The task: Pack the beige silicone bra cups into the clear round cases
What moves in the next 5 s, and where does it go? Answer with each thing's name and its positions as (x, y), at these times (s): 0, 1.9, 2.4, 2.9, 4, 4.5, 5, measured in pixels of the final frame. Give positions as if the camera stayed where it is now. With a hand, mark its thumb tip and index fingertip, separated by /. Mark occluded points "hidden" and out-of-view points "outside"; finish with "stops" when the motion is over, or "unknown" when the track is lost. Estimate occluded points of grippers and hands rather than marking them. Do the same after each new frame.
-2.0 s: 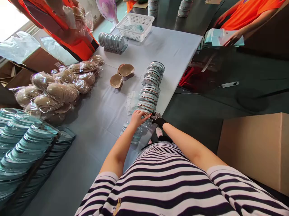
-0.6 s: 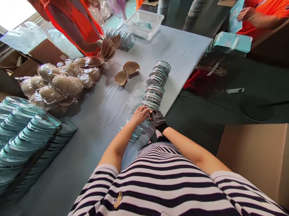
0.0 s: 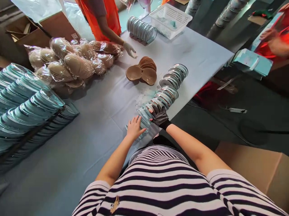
stack of beige silicone bra cups: (143, 71) (122, 75) (120, 95) (119, 91) (120, 106) (122, 106) (123, 106)
row of clear round cases: (139, 123) (142, 117) (142, 117) (142, 117) (142, 117) (142, 115) (137, 117)
left hand: (144, 129)/(141, 118) (127, 92)/(118, 95) (120, 105)/(111, 103) unknown

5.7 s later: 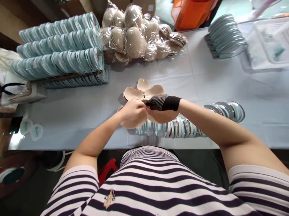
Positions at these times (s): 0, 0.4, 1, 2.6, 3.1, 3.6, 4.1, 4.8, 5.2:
beige silicone bra cup pair: (147, 115) (127, 139) (153, 158) (137, 142) (142, 136) (140, 131) (143, 136) (150, 128) (146, 137)
small printed sachet: hidden hidden hidden hidden hidden hidden (143, 137) (150, 130) (145, 139)
left hand: (145, 108)/(146, 111) (135, 132)/(135, 136) (144, 151)/(138, 149) (139, 126)/(144, 134) (139, 135)/(145, 130) (137, 119)/(144, 125) (141, 117)/(150, 123) unknown

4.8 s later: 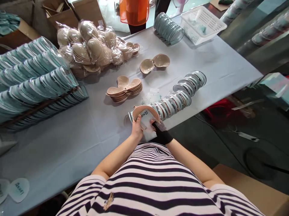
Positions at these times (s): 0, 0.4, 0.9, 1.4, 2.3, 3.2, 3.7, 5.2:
beige silicone bra cup pair: (145, 118) (145, 125) (164, 120) (158, 127) (155, 118) (154, 118) hidden hidden
small printed sachet: (146, 119) (145, 127) (163, 121) hidden hidden hidden hidden hidden
clear round case: hidden hidden (149, 113) (153, 116) (154, 117) (154, 117) (155, 114) hidden

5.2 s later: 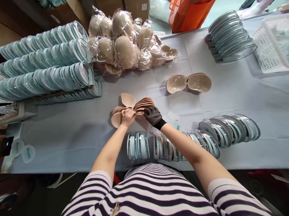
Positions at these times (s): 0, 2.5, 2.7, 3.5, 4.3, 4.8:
beige silicone bra cup pair: hidden (145, 190) (146, 189) (153, 200) (146, 192) (144, 178)
left hand: (136, 114)/(136, 114) (136, 181)/(136, 179) (139, 180)/(137, 180) (143, 197)/(134, 184) (134, 194)/(138, 183) unknown
right hand: (144, 112)/(143, 109) (140, 177)/(142, 176) (140, 175)/(141, 176) (143, 178)/(146, 178) (143, 181)/(143, 179) unknown

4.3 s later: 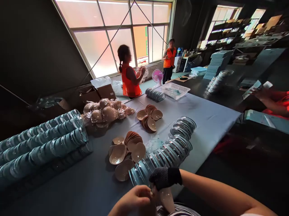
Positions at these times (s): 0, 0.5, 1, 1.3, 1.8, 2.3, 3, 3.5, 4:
beige silicone bra cup pair: (162, 200) (155, 189) (149, 181) (150, 185) (140, 171) (137, 171) (143, 192) (145, 197) (150, 203)

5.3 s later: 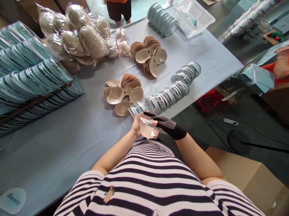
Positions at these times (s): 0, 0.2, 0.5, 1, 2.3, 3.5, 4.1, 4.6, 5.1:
beige silicone bra cup pair: (148, 127) (150, 124) (152, 126) (149, 126) (162, 114) (152, 121) (150, 116) stops
small printed sachet: (148, 122) (150, 124) (152, 124) (152, 128) (161, 115) hidden hidden hidden hidden
clear round case: hidden hidden hidden hidden hidden (146, 108) (148, 114) stops
left hand: (136, 112)/(148, 113) (136, 112)/(149, 113) (138, 114)/(149, 114) (142, 112)/(151, 111) (159, 115)/(157, 111) (147, 114)/(146, 112) (147, 117)/(148, 114) (147, 119)/(146, 117) (148, 120)/(148, 118)
right hand: (152, 120)/(144, 116) (150, 116)/(146, 113) (153, 116)/(148, 112) (154, 114)/(152, 111) (163, 117)/(162, 116) (154, 126)/(156, 119) (151, 120)/(154, 115) (152, 118)/(151, 116) (152, 118)/(152, 118)

